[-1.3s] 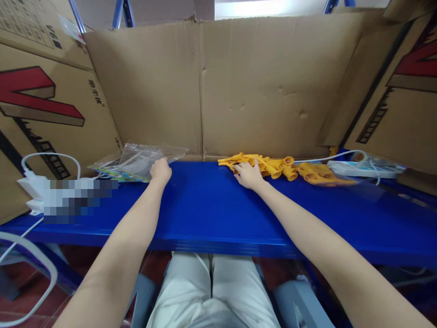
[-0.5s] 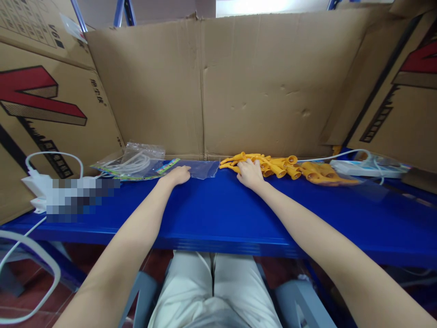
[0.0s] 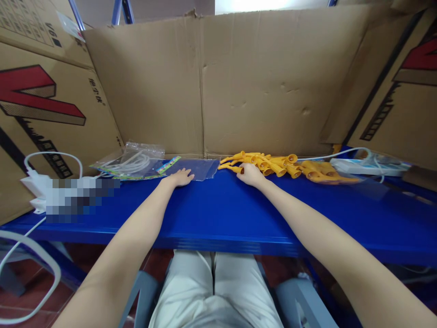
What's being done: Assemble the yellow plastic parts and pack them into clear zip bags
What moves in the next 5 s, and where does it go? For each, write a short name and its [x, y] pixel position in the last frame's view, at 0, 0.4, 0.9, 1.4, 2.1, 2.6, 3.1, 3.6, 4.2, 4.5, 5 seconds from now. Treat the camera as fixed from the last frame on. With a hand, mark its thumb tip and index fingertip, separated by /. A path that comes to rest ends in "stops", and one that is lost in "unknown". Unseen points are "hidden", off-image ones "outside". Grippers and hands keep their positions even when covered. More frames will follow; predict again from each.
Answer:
clear zip bag with colorful header: [190, 169] [191, 169] [192, 170] [192, 169] [200, 171] [201, 173] stops
yellow plastic horn-shaped part: [231, 168] [226, 160] [222, 176] [223, 176] [216, 177] [210, 175] [196, 174] [193, 175] [188, 177] stops
left hand: [193, 175]/[190, 169] [193, 176]/[190, 170] [198, 172]/[196, 169] [206, 177]/[204, 179] [189, 162]/[185, 164] unknown
right hand: [238, 174]/[238, 171] [233, 165]/[233, 160] [231, 180]/[229, 175] [231, 180]/[229, 176] [224, 180]/[222, 177] [217, 178]/[216, 176] [202, 180]/[199, 173] [204, 179]/[201, 174] [243, 162]/[243, 157] [246, 163]/[245, 160] [248, 157]/[248, 155]

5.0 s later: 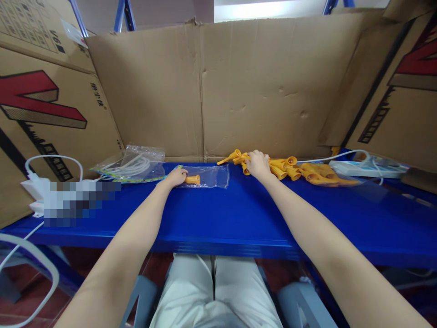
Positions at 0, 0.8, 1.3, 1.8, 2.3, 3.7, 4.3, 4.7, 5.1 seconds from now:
yellow plastic horn-shaped part: [243, 158] [238, 156] [218, 175] [210, 176] [208, 176] [203, 175] [202, 175] [197, 173] [193, 172]
left hand: [185, 172]/[189, 173] [186, 174]/[191, 174] [187, 173]/[191, 174] [194, 171]/[196, 171] [192, 162]/[195, 167] unknown
right hand: [248, 159]/[247, 157] [242, 157]/[240, 152] [221, 176]/[220, 175] [215, 168]/[218, 181] [215, 183]/[212, 174] [211, 184]/[205, 182] [215, 184]/[205, 180] [228, 169]/[221, 172] [232, 170]/[230, 169]

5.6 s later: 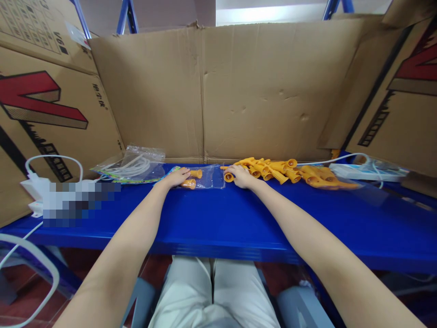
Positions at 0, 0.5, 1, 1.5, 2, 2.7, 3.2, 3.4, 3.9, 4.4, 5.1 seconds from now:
yellow plastic horn-shaped part: [187, 184] [187, 184] [188, 185] [189, 186] [191, 188] [193, 187] [195, 186] stops
yellow plastic horn-shaped part: [193, 174] [193, 174] [195, 175] [197, 175] [198, 177] [199, 176] stops
yellow plastic horn-shaped part: [230, 175] [231, 174] [227, 180] [223, 175] [218, 175] [212, 175] [206, 174] stops
yellow plastic horn-shaped part: hidden hidden hidden hidden hidden [243, 166] [243, 166] [243, 166] [243, 166] [241, 165] [234, 174]
left hand: [190, 173]/[191, 170] [190, 173]/[190, 170] [192, 173]/[192, 172] [193, 171]/[195, 174] [196, 172]/[199, 177] [193, 168]/[195, 171] [195, 170]/[195, 167] [194, 171]/[196, 165] [197, 176]/[200, 178] stops
right hand: [236, 178]/[224, 175] [221, 177]/[223, 170] [229, 179]/[227, 177] [230, 178]/[229, 178] [225, 177]/[225, 177] [218, 177]/[217, 174] [219, 178]/[216, 175] [217, 180]/[215, 178] [242, 168]/[240, 166] [242, 173]/[244, 167] [233, 175]/[229, 169]

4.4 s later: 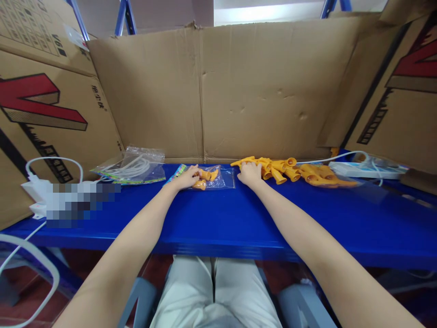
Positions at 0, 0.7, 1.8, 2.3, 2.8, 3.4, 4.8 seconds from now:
yellow plastic horn-shaped part: [240, 165] [233, 173] [223, 178] [210, 178] [204, 178] [201, 175] hidden
yellow plastic horn-shaped part: hidden [250, 165] [250, 165] [250, 165] [250, 165] [249, 164] [237, 175]
right hand: [242, 172]/[243, 167] [232, 175]/[229, 169] [223, 182]/[214, 177] [217, 177]/[211, 174] [217, 182]/[212, 179] [248, 163]/[244, 162] [227, 179]/[227, 177]

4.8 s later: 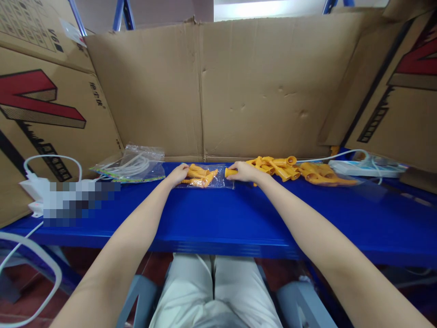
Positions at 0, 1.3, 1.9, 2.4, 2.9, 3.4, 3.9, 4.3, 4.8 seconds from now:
yellow plastic horn-shaped part: [238, 173] [228, 173] [221, 174] [211, 174] [207, 174] [206, 174] stops
right hand: [227, 177]/[227, 175] [234, 176]/[231, 176] [225, 179]/[222, 178] [219, 178]/[218, 177] [219, 177]/[214, 171] [217, 176]/[219, 171] [217, 177]/[219, 171] [222, 158]/[220, 168] [223, 170]/[225, 174]

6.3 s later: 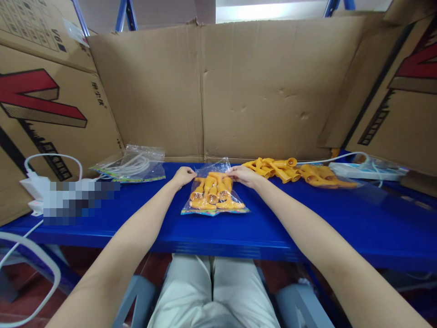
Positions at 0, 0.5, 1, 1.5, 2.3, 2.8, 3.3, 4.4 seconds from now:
clear zip bag with colorful header: [214, 190] [214, 192] [214, 193] [215, 193] [216, 193] [215, 192] [212, 199] [317, 135]
left hand: [197, 174]/[196, 176] [200, 172]/[197, 170] [198, 176]/[199, 172] [197, 177]/[199, 173] [192, 178]/[197, 178] [191, 177]/[197, 181] [197, 172]/[203, 177] [187, 163]/[193, 162]
right hand: [225, 174]/[227, 173] [226, 173]/[225, 172] [231, 176]/[226, 172] [234, 176]/[232, 173] [236, 177]/[233, 178] [223, 174]/[228, 174] [223, 179]/[228, 180] [316, 137]/[314, 131]

